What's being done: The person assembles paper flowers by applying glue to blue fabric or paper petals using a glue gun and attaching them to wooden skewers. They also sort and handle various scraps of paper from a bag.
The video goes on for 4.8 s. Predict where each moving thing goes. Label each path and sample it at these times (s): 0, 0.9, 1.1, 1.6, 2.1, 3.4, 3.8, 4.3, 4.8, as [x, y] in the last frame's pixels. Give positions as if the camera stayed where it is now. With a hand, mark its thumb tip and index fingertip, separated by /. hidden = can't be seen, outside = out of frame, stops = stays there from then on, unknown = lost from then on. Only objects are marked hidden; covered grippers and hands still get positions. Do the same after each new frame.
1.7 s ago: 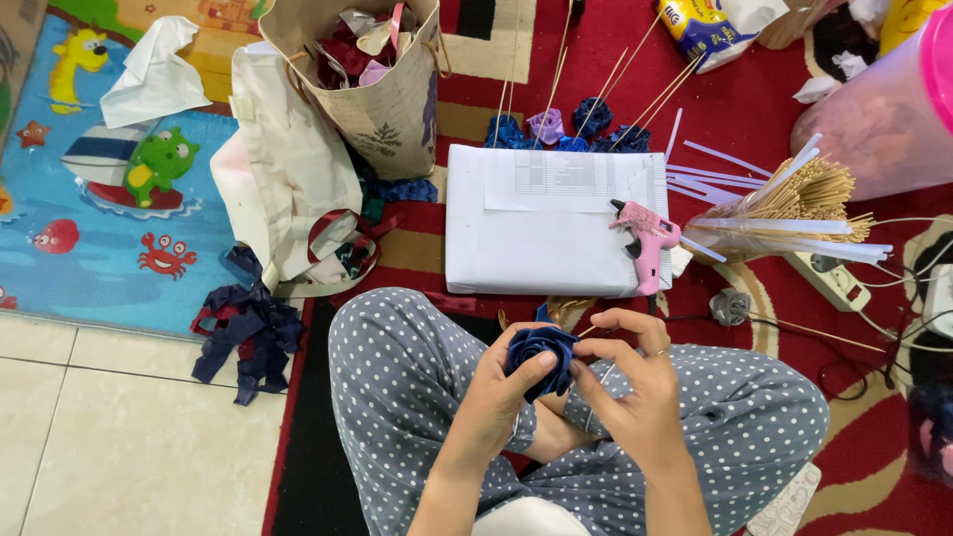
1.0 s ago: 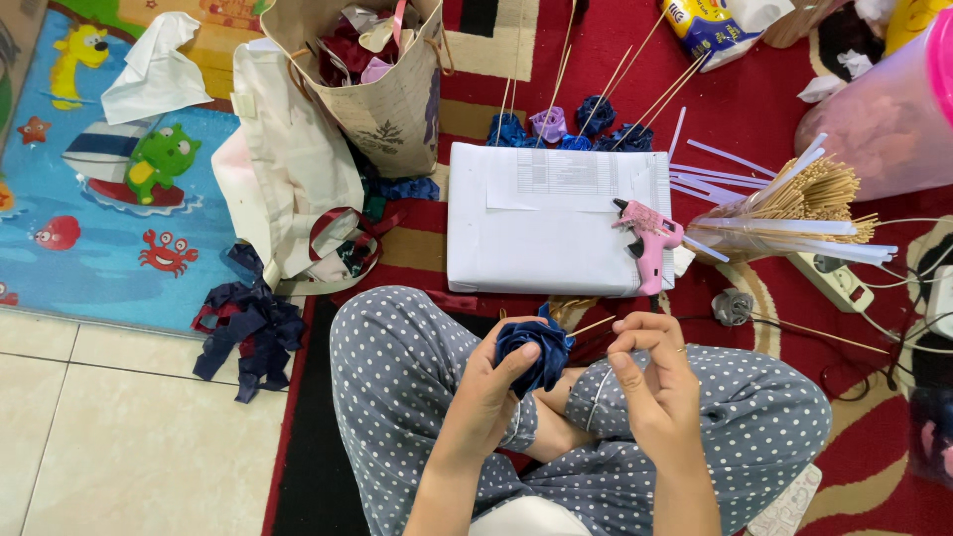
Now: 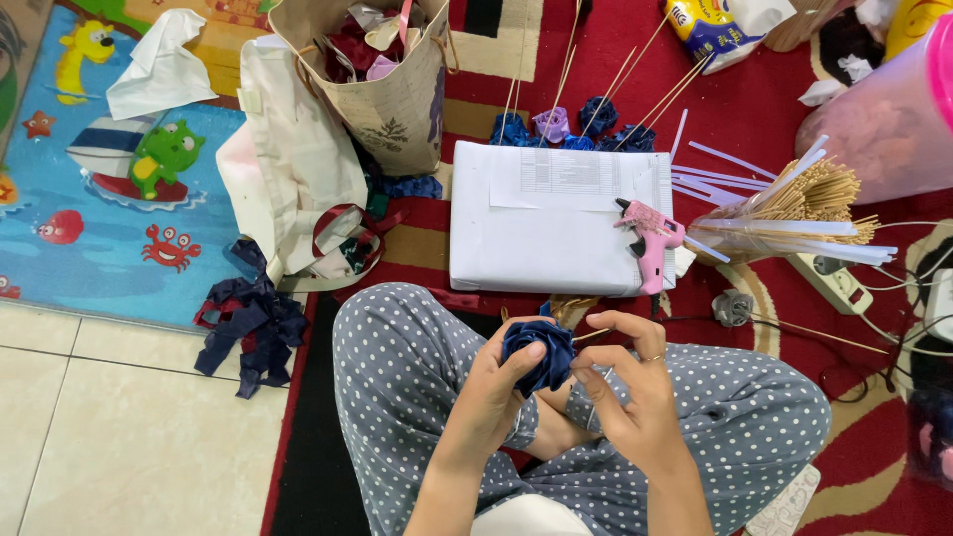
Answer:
dark blue fabric rose on a wooden skewer: [539, 354] [545, 352] [536, 344] [524, 332] [532, 334] [496, 329] [505, 340] [524, 360] [530, 364]
left hand: [541, 343]/[553, 325] [546, 340]/[558, 323] [534, 330]/[545, 316] [511, 315]/[536, 318] [518, 321]/[540, 317] [485, 316]/[499, 305] [484, 319]/[515, 307] [519, 336]/[547, 335] [542, 354]/[555, 341]
right hand: [585, 366]/[577, 368] [602, 372]/[594, 371] [615, 372]/[608, 371] [603, 370]/[583, 372] [552, 369]/[553, 370] [594, 359]/[598, 361] [662, 344]/[674, 327] [598, 380]/[584, 381] [566, 387]/[559, 382]

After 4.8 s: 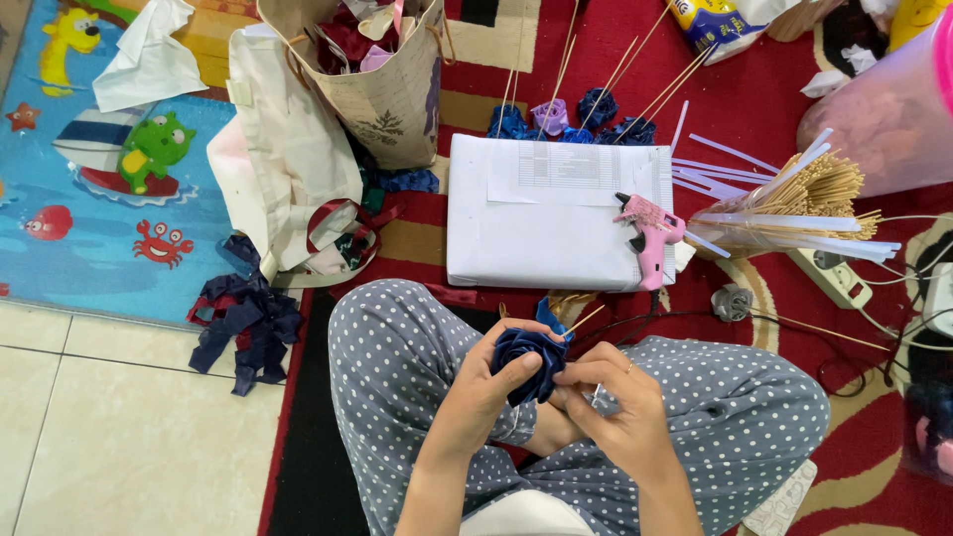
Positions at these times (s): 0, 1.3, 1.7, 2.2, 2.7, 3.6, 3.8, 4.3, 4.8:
dark blue fabric rose on a wooden skewer: [529, 363] [490, 353] [513, 391] [520, 398] [517, 395] [541, 389] [546, 385] [597, 347] [566, 340]
left hand: [540, 354]/[554, 340] [472, 329]/[516, 304] [492, 352]/[534, 369] [517, 364]/[549, 356] [503, 347]/[554, 348] [553, 374]/[544, 306] [513, 356]/[530, 297] [571, 376]/[577, 309] [573, 364]/[558, 303]
right hand: [565, 386]/[558, 382] [613, 376]/[619, 378] [567, 379]/[564, 363] [556, 390]/[554, 388] [569, 388]/[554, 374] [573, 402]/[578, 391] [585, 385]/[586, 377] [631, 370]/[635, 372] [602, 369]/[598, 371]

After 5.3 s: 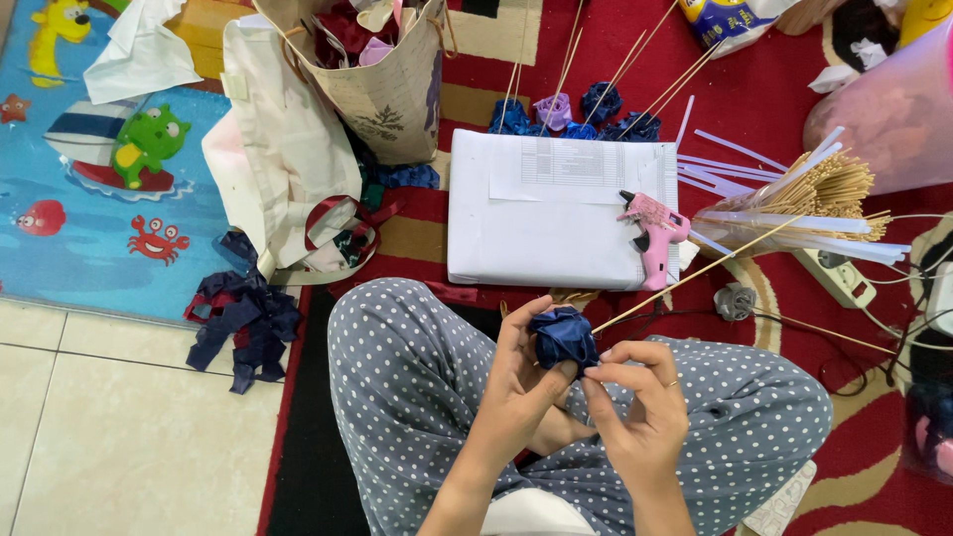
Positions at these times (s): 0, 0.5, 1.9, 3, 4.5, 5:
dark blue fabric rose on a wooden skewer: [563, 339] [560, 336] [555, 358] [547, 351] [562, 360] [569, 367]
left hand: [571, 363]/[552, 303] [568, 363]/[550, 303] [565, 364]/[561, 317] [557, 354]/[551, 312] [588, 382]/[575, 329] [596, 401]/[587, 336]
right hand: [591, 376]/[591, 373] [580, 373]/[585, 367] [604, 361]/[600, 355] [659, 348]/[659, 349] [670, 354]/[655, 362] [597, 382]/[596, 366]

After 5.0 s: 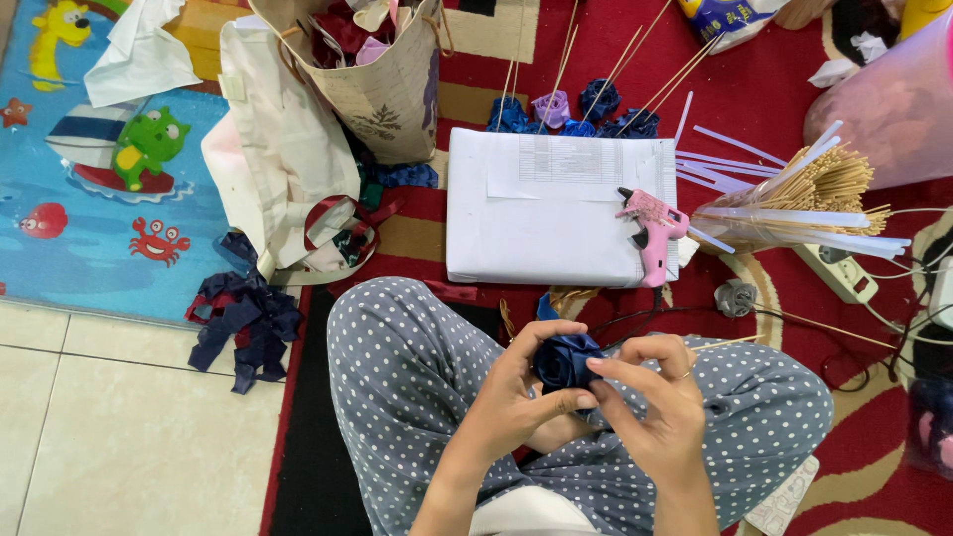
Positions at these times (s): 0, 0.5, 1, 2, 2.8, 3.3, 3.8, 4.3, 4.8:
dark blue fabric rose on a wooden skewer: [567, 363] [566, 364] [549, 353] [534, 359] [537, 357] [518, 338] [537, 343] [550, 350] [545, 349]
left hand: [595, 397]/[585, 332] [592, 389]/[584, 335] [564, 364]/[556, 319] [524, 351]/[555, 315] [527, 347]/[557, 316] [503, 327]/[530, 300] [531, 340]/[540, 303] [558, 360]/[556, 315] [552, 357]/[551, 313]
right hand: [596, 378]/[595, 362] [598, 376]/[592, 376] [634, 370]/[624, 374] [585, 363]/[578, 349] [593, 361]/[589, 364] [598, 365]/[592, 370] [578, 363]/[565, 348] [580, 356]/[582, 347] [592, 358]/[588, 359]

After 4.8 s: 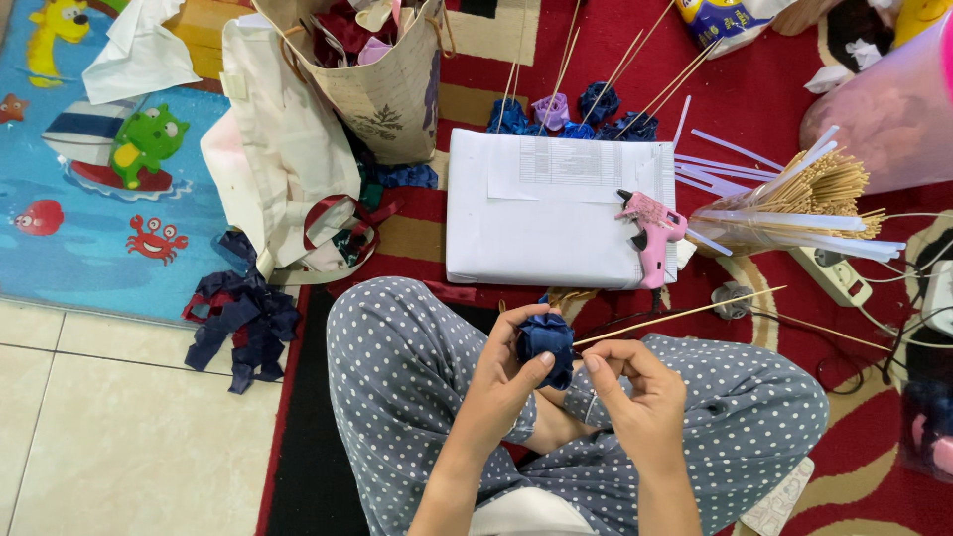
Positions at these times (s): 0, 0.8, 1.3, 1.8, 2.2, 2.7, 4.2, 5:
dark blue fabric rose on a wooden skewer: [545, 348] [545, 342] [544, 351] [562, 360] [559, 368] [554, 369] [567, 372] [565, 370]
left hand: [553, 356]/[551, 313] [541, 339]/[539, 301] [532, 333]/[549, 309] [581, 391]/[566, 307] [579, 387]/[579, 338] [574, 375]/[570, 352] [590, 395]/[587, 346] [596, 413]/[574, 321]
right hand: [591, 358]/[588, 359] [605, 360]/[600, 344] [608, 358]/[621, 308] [648, 344]/[626, 345] [643, 348]/[619, 348] [636, 352]/[613, 352] [648, 342]/[627, 346] [645, 343]/[626, 348]

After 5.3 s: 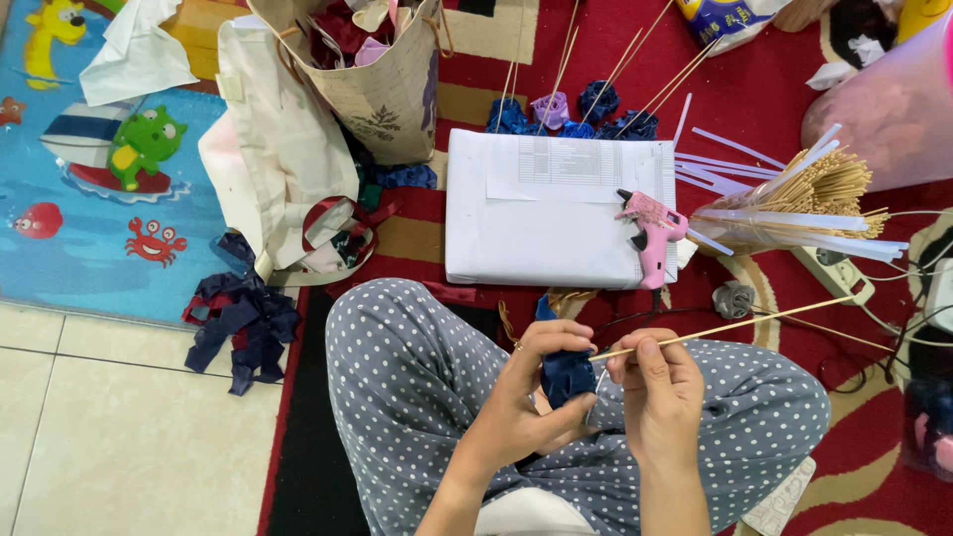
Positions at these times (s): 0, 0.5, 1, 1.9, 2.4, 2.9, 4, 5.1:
dark blue fabric rose on a wooden skewer: [567, 375] [619, 383] [618, 382] [622, 232] [780, 111] [690, 64] [650, 82] [650, 82]
left hand: [591, 395]/[585, 346] [576, 413]/[567, 313] [574, 400]/[594, 344] [480, 327]/[527, 334] [454, 316]/[488, 325] [477, 296]/[486, 329] [507, 312]/[525, 319] [526, 336]/[615, 320]
right hand: [645, 342]/[627, 347] [661, 335]/[643, 340] [634, 343]/[618, 338] [828, 299]/[815, 295] [833, 143]/[833, 136] [759, 71]/[750, 64] [729, 111]/[742, 76] [609, 331]/[605, 330]

